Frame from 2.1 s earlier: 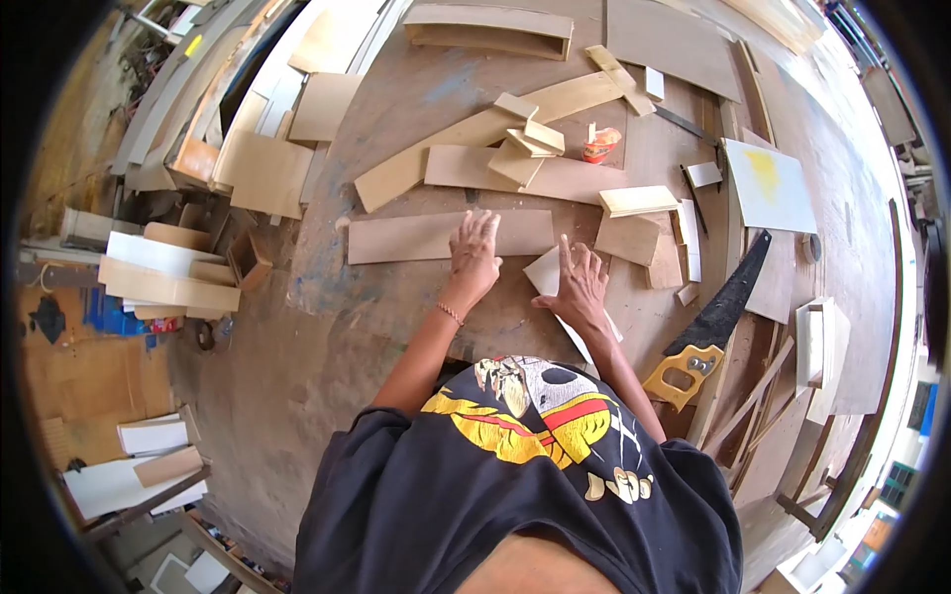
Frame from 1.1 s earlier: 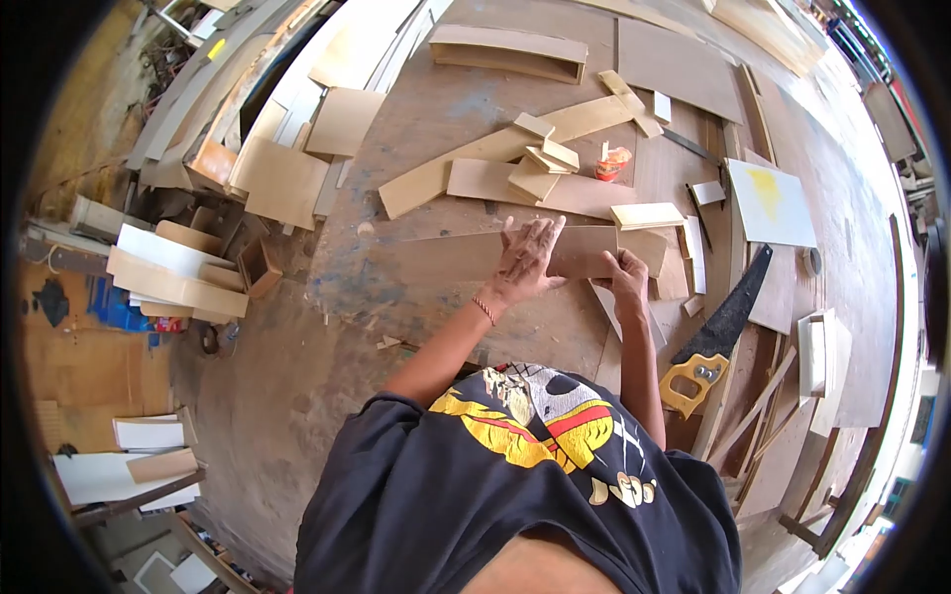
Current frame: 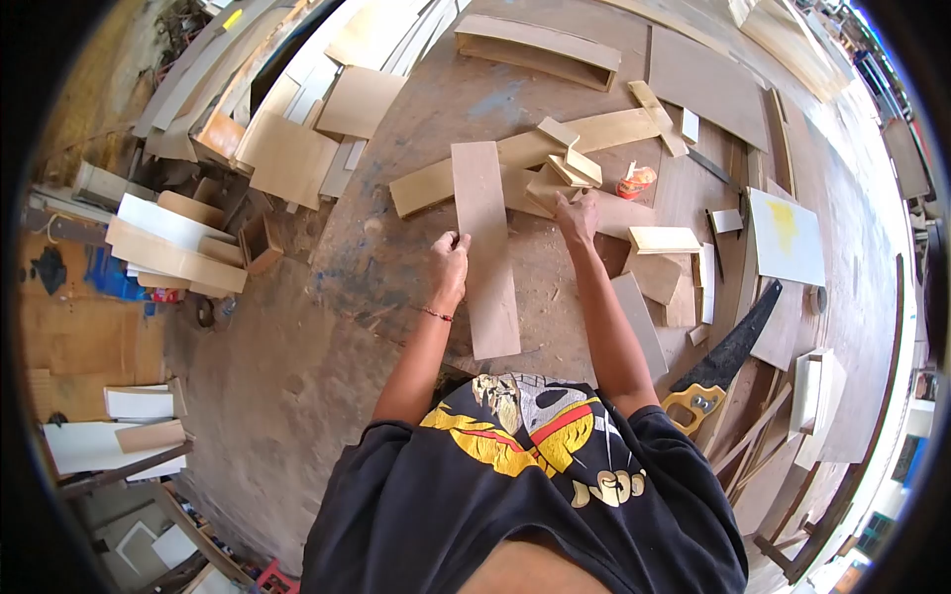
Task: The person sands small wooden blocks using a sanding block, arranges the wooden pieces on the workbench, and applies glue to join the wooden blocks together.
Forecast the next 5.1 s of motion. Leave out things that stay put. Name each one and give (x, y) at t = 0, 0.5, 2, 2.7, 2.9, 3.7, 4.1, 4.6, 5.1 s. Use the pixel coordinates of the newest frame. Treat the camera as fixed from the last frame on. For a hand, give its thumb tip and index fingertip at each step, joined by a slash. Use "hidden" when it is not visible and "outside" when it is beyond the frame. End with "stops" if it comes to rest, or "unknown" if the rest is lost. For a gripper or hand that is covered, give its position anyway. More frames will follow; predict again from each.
long plywood strip: (486, 249) (495, 252) (493, 256) (493, 256) (493, 256) (493, 256) (493, 256) (495, 256) (459, 210)
small square wooden blocks: (565, 178) (542, 245) (507, 353) (503, 333) (502, 329) (505, 323) (505, 323) (513, 321) (502, 317)
left hand: (465, 235)/(469, 239) (471, 245)/(461, 238) (483, 358)/(481, 348) (482, 341)/(478, 333) (480, 337)/(477, 328) (481, 327)/(479, 318) (478, 324)/(478, 316) (487, 297)/(478, 294) (468, 295)/(464, 294)
right hand: (552, 192)/(576, 196) (555, 250)/(555, 247) (529, 352)/(523, 342) (527, 337)/(525, 329) (524, 331)/(522, 322) (525, 323)/(523, 314) (526, 321)/(523, 312) (528, 323)/(526, 313) (526, 306)/(514, 291)

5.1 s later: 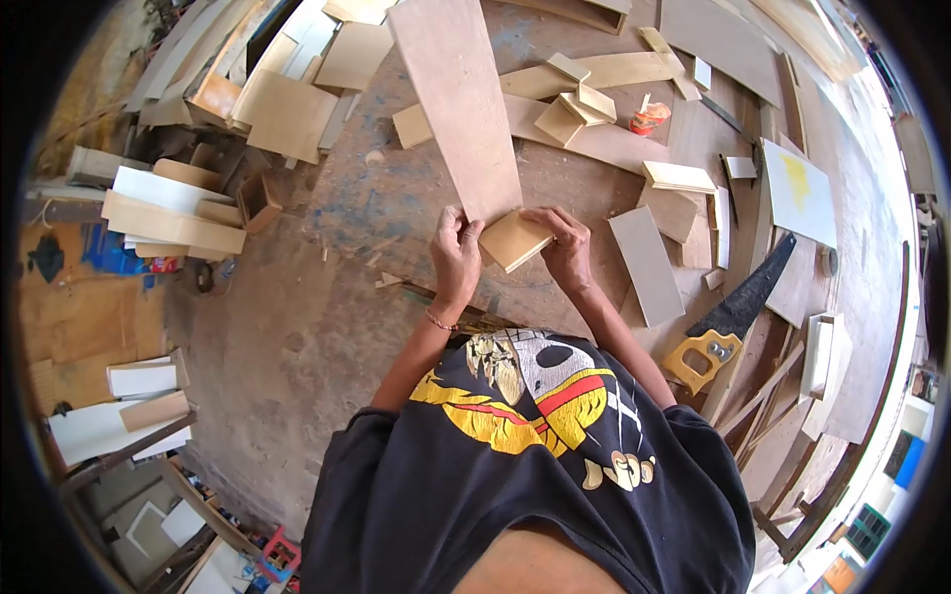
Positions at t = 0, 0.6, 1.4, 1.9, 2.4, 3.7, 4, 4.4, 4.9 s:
long plywood strip: (468, 126) (432, 153) (450, 141) (488, 204) (498, 206) (540, 233) (533, 247) (517, 257) (499, 240)
small square wooden blocks: (514, 241) (511, 239) (518, 245) (532, 248) (542, 258) (546, 259) (551, 261) stops
left hand: (477, 218)/(472, 217) (477, 232)/(464, 219) (485, 237)/(472, 221) (504, 254)/(497, 245) (515, 260)/(511, 255) (521, 269)/(524, 279) (521, 267)/(519, 273) (516, 269)/(536, 241) (514, 256)/(553, 222)
right hand: (540, 231)/(527, 213) (528, 230)/(520, 211) (542, 235)/(532, 215) (547, 243)/(542, 236) (563, 257)/(547, 235) (541, 290)/(589, 232) (521, 284)/(589, 240) (523, 280)/(591, 246) (521, 275)/(579, 242)

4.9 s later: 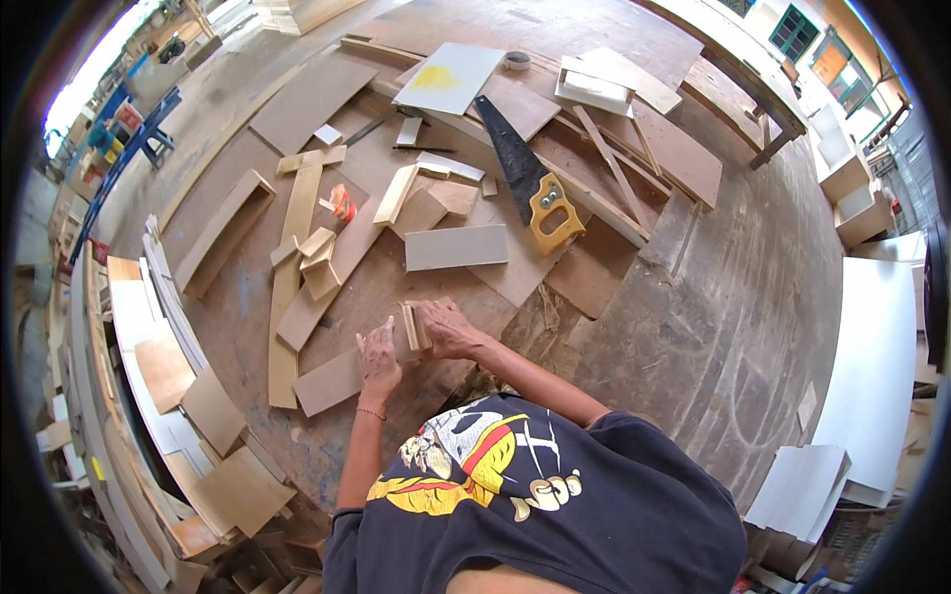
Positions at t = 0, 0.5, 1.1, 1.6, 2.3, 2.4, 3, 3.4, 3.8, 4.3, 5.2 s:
long plywood strip: (360, 368) (344, 374) (307, 378) (281, 376) stops
long plywood strip: (339, 272) (339, 272) (339, 272) (339, 272) (346, 291) (356, 314) (373, 355) stops
small square wooden blocks: (415, 327) (409, 327) (402, 319) (395, 315) (406, 271) (414, 264) (429, 282) stops
left hand: (408, 359)/(389, 319) (409, 357)/(383, 318) (411, 355)/(375, 315) (356, 332)/(319, 307) (328, 355)/(285, 325) (334, 380)/(288, 341) (347, 411)/(308, 368) (312, 419)/(293, 413) (311, 423)/(297, 410) (304, 421)/(296, 412) (305, 416)/(295, 411)
right hand: (421, 359)/(410, 304) (419, 357)/(401, 305) (410, 350)/(394, 295) (402, 345)/(390, 286) (396, 295)/(405, 263) (403, 283)/(413, 257) (421, 306)/(431, 273) (417, 319)/(425, 282) (420, 319)/(427, 276) (421, 308)/(426, 282) (418, 309)/(432, 281)

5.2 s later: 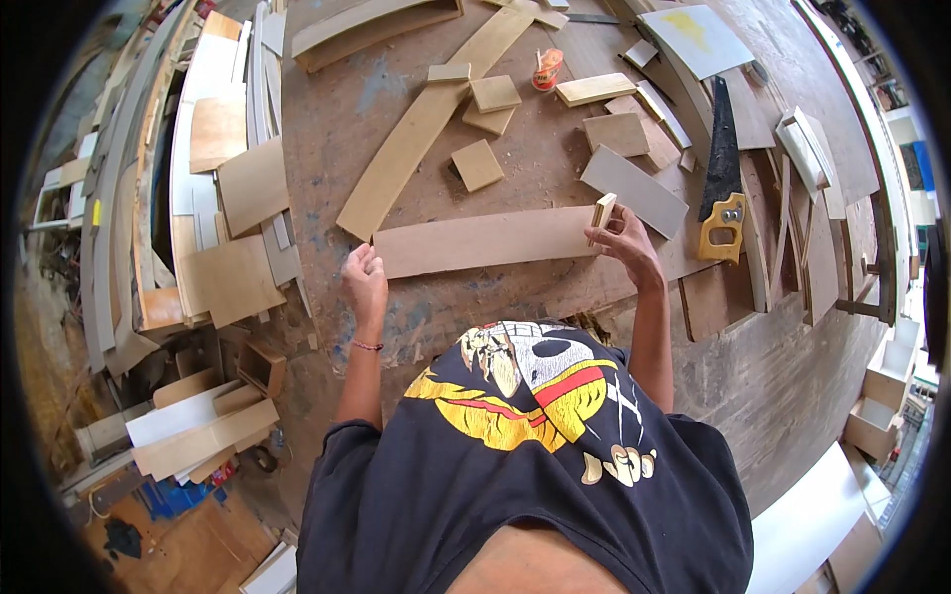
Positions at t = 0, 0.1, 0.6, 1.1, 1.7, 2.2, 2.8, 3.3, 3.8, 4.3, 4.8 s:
long plywood strip: (484, 248) (484, 248) (484, 248) (484, 248) (484, 248) (484, 248) (518, 251) (469, 247) (457, 252) stops
long plywood strip: (486, 239) (485, 239) (485, 239) (474, 189) (484, 164) (478, 149) stops
small square wooden blocks: (602, 212) (601, 212) (600, 214) (598, 174) (596, 169) (596, 171) (614, 190) (596, 194) (551, 223) (554, 178) (572, 168)
left hand: (375, 257)/(365, 245) (386, 258)/(370, 246) (413, 267)/(381, 243) (368, 226)/(344, 210) (371, 205)/(357, 190) (433, 216)/(392, 181) (477, 284)/(456, 225) (451, 283)/(433, 223) (568, 271)/(532, 181) (572, 204)/(522, 158) (566, 142)/(531, 107)
right hand: (586, 230)/(603, 208) (585, 231)/(602, 208) (583, 234)/(601, 207) (577, 204)/(600, 162) (574, 198)/(604, 147) (574, 192)/(602, 152) (608, 201)/(606, 174) (623, 182)/(582, 186) (567, 207)/(538, 210) (570, 117)/(579, 99) (529, 53)/(535, 43)

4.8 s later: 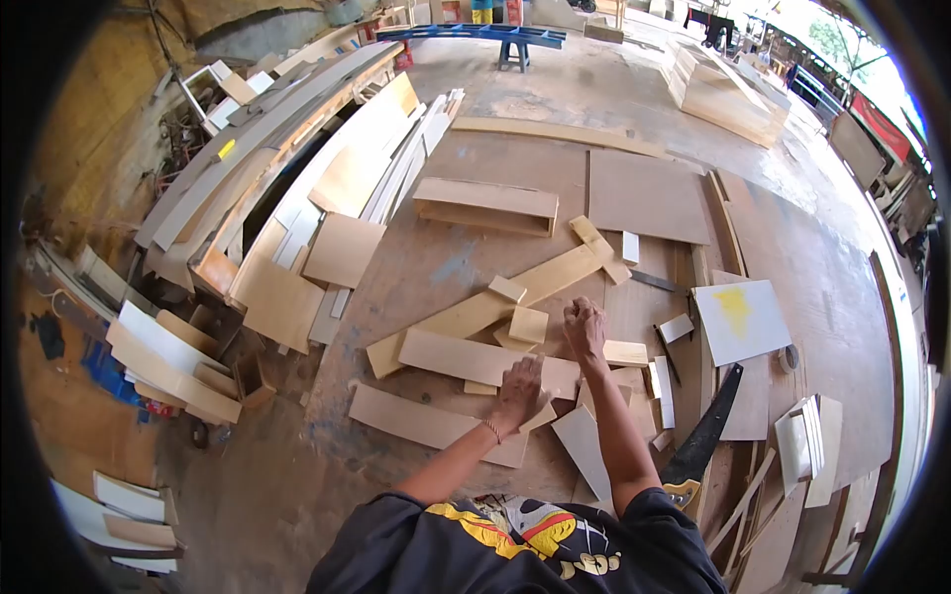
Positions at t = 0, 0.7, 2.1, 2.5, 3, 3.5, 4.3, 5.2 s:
orange glue pouch: (574, 333) (566, 346) (537, 411) (520, 435) (523, 444) (527, 441) (542, 407) (566, 328)
wooden glue spreader stick: (576, 332) (586, 352) (558, 419) (547, 438) (535, 458) (541, 442) (560, 425) (585, 328)
left hand: (553, 393)/(540, 354) (568, 365)/(570, 321) (545, 415)/(535, 391) (523, 439)/(516, 416) (529, 456)/(524, 432) (522, 437)/(526, 419) (540, 413)/(539, 388) (572, 341)/(563, 319)
right hand: (565, 307)/(577, 299) (595, 351)/(593, 337) (563, 434)/(560, 416) (537, 464)/(530, 458) (549, 471)/(535, 461) (550, 451)/(546, 444) (575, 425)/(566, 427) (596, 338)/(589, 337)

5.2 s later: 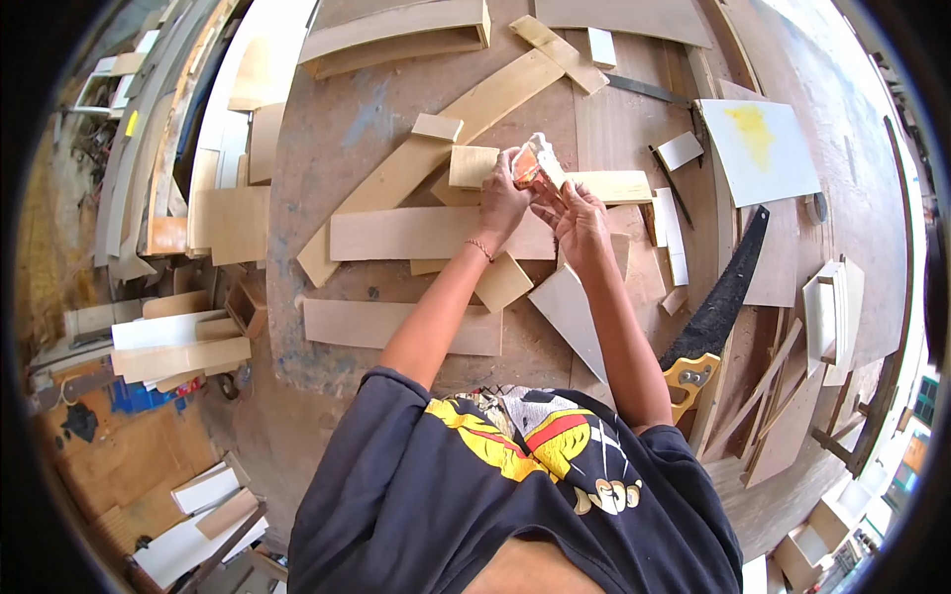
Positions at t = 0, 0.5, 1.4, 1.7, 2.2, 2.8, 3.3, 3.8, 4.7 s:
small square wooden blocks: (502, 282) (502, 281) (476, 344) (467, 339) (460, 337) (450, 334) (440, 342) (423, 340) (431, 331)
wooden glue spreader stick: (550, 165) (564, 215) (471, 321) (449, 317) (445, 286) (451, 279) (448, 298) (449, 321) (437, 352)
left hand: (536, 182)/(517, 154) (500, 295)/(476, 264) (463, 363)/(456, 347) (467, 366)/(456, 345) (465, 362)/(456, 350) (456, 358)/(447, 345) (435, 360)/(441, 352) (409, 364)/(423, 351) (416, 358)/(430, 350)
right hand: (568, 179)/(557, 177) (582, 237)/(569, 229) (497, 324)/(492, 329) (473, 319)/(471, 323) (468, 296)/(463, 301) (475, 290)/(469, 296) (483, 307)/(479, 304) (483, 326)/(471, 315) (473, 353)/(461, 346)

